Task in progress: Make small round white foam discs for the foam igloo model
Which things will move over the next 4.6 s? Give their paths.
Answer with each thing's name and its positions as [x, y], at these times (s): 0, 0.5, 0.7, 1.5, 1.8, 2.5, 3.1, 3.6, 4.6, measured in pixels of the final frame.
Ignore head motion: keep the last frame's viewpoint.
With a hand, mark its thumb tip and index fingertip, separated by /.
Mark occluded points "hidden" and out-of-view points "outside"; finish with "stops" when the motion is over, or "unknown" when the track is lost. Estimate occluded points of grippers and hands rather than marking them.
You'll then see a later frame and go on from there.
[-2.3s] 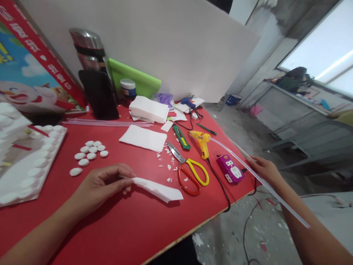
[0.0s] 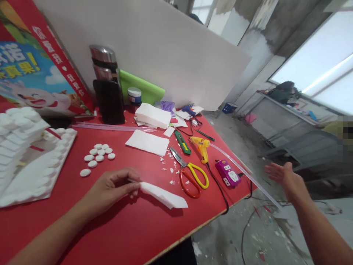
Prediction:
white tissue paper strip: [164, 196] [148, 191] [149, 189] [154, 184] [152, 185] [125, 171] [149, 185] [126, 170] [149, 187]
left hand: [142, 184]/[138, 188] [137, 183]/[135, 185] [129, 180]/[128, 182] [124, 171]/[126, 176] [118, 173]/[127, 174] [128, 171]/[125, 172] [122, 170]/[125, 170] [126, 167]/[123, 172] [129, 170]/[124, 174]

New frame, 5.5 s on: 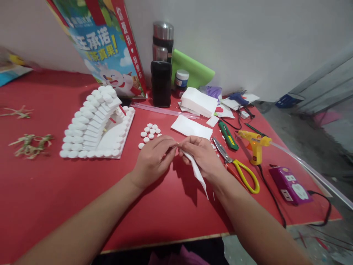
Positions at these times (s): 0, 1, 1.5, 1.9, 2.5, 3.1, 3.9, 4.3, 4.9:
white tissue paper strip: [195, 169] [191, 168] [186, 174] [189, 172] [191, 166] [192, 165] [190, 169] [191, 169] [191, 166]

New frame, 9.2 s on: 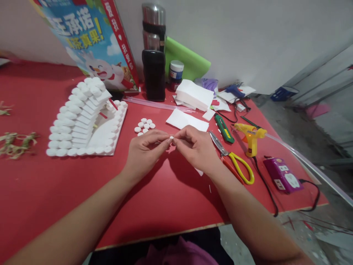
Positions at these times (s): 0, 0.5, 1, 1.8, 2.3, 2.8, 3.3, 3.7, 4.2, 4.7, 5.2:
white tissue paper strip: [188, 158] [192, 156] [190, 156] [181, 163] [185, 161] [187, 160] [187, 159] [191, 158] [177, 140] [190, 155] [189, 154]
left hand: [171, 141]/[174, 143] [172, 140]/[173, 140] [171, 140]/[172, 140] [170, 139]/[173, 140] [170, 141]/[174, 142] [174, 143]/[173, 144] [171, 141]/[170, 141] [172, 141]/[170, 140] [169, 138]/[165, 137] [173, 141]/[170, 140] [172, 140]/[168, 139]
right hand: [173, 141]/[174, 143] [179, 129]/[167, 143] [171, 146]/[168, 136] [169, 141]/[175, 144] [173, 140]/[177, 143] [173, 142]/[177, 146] [179, 124]/[176, 141] [174, 136]/[176, 142] [168, 144]/[175, 143] [177, 137]/[169, 141] [173, 136]/[170, 135]

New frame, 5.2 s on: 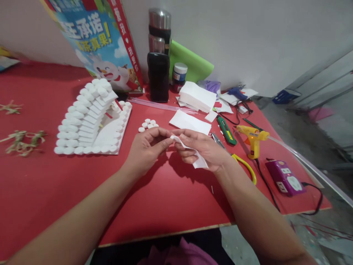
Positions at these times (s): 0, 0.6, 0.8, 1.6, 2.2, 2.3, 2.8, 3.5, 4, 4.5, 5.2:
white tissue paper strip: [193, 154] [175, 138] [180, 142] [177, 143] [180, 141] [178, 141] [179, 142] [179, 141] [178, 142] [185, 144] [185, 148]
left hand: [177, 140]/[172, 139] [177, 139]/[172, 140] [177, 140]/[173, 140] [178, 145]/[176, 145] [177, 140]/[173, 141] [175, 140]/[173, 140] [175, 143]/[177, 144] [177, 141]/[175, 142] [177, 145]/[176, 145] [174, 139]/[174, 139] [176, 139]/[174, 139]
right hand: [178, 137]/[174, 136] [173, 139]/[180, 145] [175, 143]/[180, 148] [178, 144]/[179, 149] [175, 141]/[180, 146] [174, 143]/[177, 147] [178, 142]/[180, 149] [177, 143]/[178, 148] [177, 144]/[177, 151] [179, 130]/[176, 141] [174, 145]/[169, 138]

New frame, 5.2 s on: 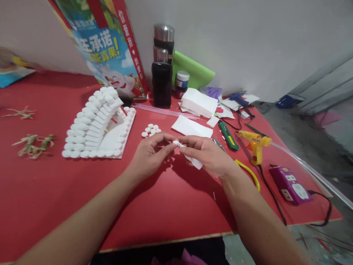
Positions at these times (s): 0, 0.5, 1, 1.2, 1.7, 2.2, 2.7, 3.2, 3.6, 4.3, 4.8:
white tissue paper strip: [188, 153] [180, 145] [179, 148] [179, 145] [178, 149] [180, 145] [189, 152] [187, 153] [179, 147] [180, 146] [176, 147]
left hand: [179, 144]/[176, 144] [178, 146]/[175, 145] [179, 151]/[179, 144] [178, 147]/[179, 145] [183, 154]/[173, 151] [180, 147]/[181, 146] [177, 146]/[183, 146] [177, 147]/[183, 148] [178, 146]/[181, 147] [178, 145]/[176, 146] [181, 150]/[178, 147]
right hand: [177, 149]/[172, 142] [180, 146]/[178, 151] [182, 150]/[177, 153] [180, 147]/[178, 151] [181, 151]/[177, 155] [179, 145]/[177, 149] [185, 134]/[175, 146] [180, 145]/[176, 149] [179, 147]/[173, 142] [178, 146]/[177, 149] [179, 148]/[176, 153]

